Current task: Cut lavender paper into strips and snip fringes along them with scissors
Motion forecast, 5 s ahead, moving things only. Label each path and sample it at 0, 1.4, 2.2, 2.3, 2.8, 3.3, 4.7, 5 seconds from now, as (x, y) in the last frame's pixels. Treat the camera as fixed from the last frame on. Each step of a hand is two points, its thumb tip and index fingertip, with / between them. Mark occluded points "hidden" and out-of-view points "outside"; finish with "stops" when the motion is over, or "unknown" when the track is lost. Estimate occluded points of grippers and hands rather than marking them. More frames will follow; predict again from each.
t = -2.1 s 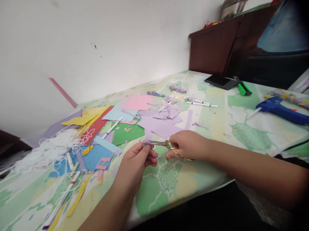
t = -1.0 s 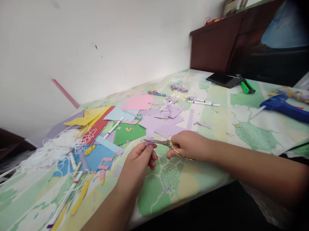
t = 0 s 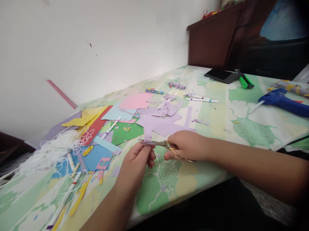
gold-handled scissors: (165, 144) (165, 144) (165, 144) (166, 144) (168, 144) (171, 126) (180, 88) (171, 126)
small lavender paper strip: (148, 135) (148, 135) (148, 140) (148, 140) (143, 141) (152, 148) hidden hidden
left hand: (150, 145)/(155, 149) (152, 144)/(155, 150) (151, 144)/(155, 148) (151, 144)/(155, 148) (145, 146)/(149, 153) (147, 150)/(153, 152) (155, 145)/(155, 137) (158, 149)/(160, 145)
right hand: (164, 158)/(176, 153) (164, 159)/(177, 153) (164, 156)/(176, 153) (164, 156)/(177, 152) (169, 158)/(178, 152) (165, 142)/(163, 135) (177, 100)/(180, 99) (176, 134)/(178, 128)

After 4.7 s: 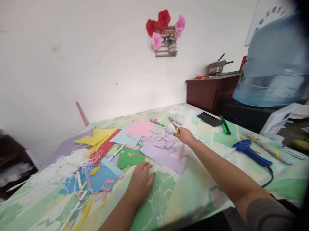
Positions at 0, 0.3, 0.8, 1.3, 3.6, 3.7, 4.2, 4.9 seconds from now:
gold-handled scissors: (176, 128) (167, 158) (165, 151) hidden (210, 229) (208, 228) (205, 224) outside
long lavender paper sheet: (163, 157) (163, 157) (163, 157) (163, 157) (181, 184) (181, 185) (181, 187) (183, 194)
left hand: (153, 173)/(153, 166) (155, 177)/(157, 174) (118, 171)/(128, 172) (123, 171)/(125, 172) (175, 184)/(177, 180) (176, 185)/(178, 179) (177, 190)/(178, 182) (179, 197)/(181, 191)
right hand: (173, 137)/(175, 136) (170, 166)/(173, 160) (168, 161)/(170, 156) unknown

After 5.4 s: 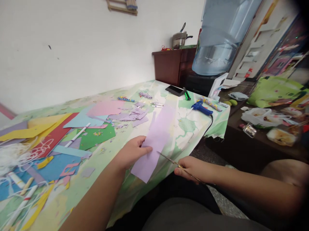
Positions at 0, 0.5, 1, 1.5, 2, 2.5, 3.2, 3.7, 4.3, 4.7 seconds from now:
gold-handled scissors: (177, 165) (177, 166) (193, 132) (186, 118) (202, 138) (189, 162) (186, 163) (184, 167) (185, 174) (184, 175)
long lavender paper sheet: (154, 144) (156, 144) (152, 150) (158, 124) (170, 135) (175, 136) (176, 138) (174, 141) (178, 148) (178, 146)
left hand: (151, 148)/(153, 145) (152, 149)/(154, 146) (145, 154)/(147, 153) (135, 144)/(136, 146) (164, 141)/(163, 145) (169, 143)/(169, 145) (174, 149)/(173, 155) (173, 152)/(172, 159) (169, 149)/(170, 154) (169, 149)/(172, 155)
right hand: (174, 171)/(185, 177) (175, 173)/(185, 177) (186, 141)/(188, 146) (174, 122)/(173, 122) (193, 141)/(197, 148) (190, 161)/(196, 181) (183, 162)/(187, 180) (182, 174)/(184, 183) (183, 182)/(188, 189) (182, 185)/(188, 190)

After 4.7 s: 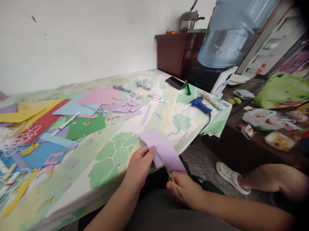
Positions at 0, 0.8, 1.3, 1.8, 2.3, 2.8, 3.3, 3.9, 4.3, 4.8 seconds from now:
gold-handled scissors: (169, 175) (167, 172) (162, 174) (159, 173) (164, 154) (146, 135) (140, 138) (115, 111) (117, 122) (118, 123)
long lavender paper sheet: (163, 148) (159, 148) (158, 151) (151, 149) (147, 142) (146, 152) (149, 154) (135, 112) stops
small lavender paper strip: (157, 160) (159, 167) (155, 169) (153, 170) (142, 162) (119, 153) (106, 153) (99, 131) (100, 129) (100, 135)
left hand: (156, 147)/(159, 154) (158, 155)/(157, 167) (156, 161)/(153, 172) (153, 162)/(151, 173) (141, 153)/(143, 161) (118, 146)/(124, 150) (107, 146)/(108, 147) (103, 118)/(107, 125) (103, 121)/(107, 123) (103, 122)/(107, 125)
right hand: (164, 185)/(171, 189) (167, 179)/(168, 189) (161, 181)/(163, 190) (158, 180)/(161, 189) (163, 161)/(162, 167) (142, 147)/(149, 136) (146, 141)/(146, 141) (112, 121)/(125, 119) (114, 131)/(124, 125) (113, 134)/(125, 128)

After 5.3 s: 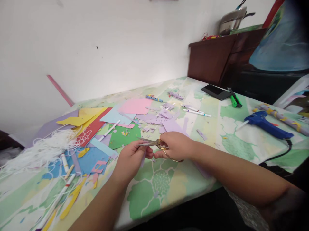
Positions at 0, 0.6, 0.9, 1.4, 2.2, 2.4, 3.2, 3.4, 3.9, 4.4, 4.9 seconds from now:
small lavender paper strip: (143, 156) (144, 155) (143, 153) (145, 153) (145, 152) (145, 149) (144, 144) stops

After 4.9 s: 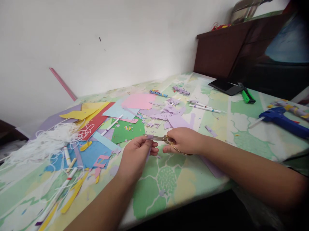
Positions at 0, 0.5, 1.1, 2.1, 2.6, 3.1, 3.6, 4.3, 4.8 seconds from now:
left hand: (153, 138)/(154, 139) (155, 140)/(156, 143) (154, 139)/(156, 140) (154, 139)/(156, 142) stops

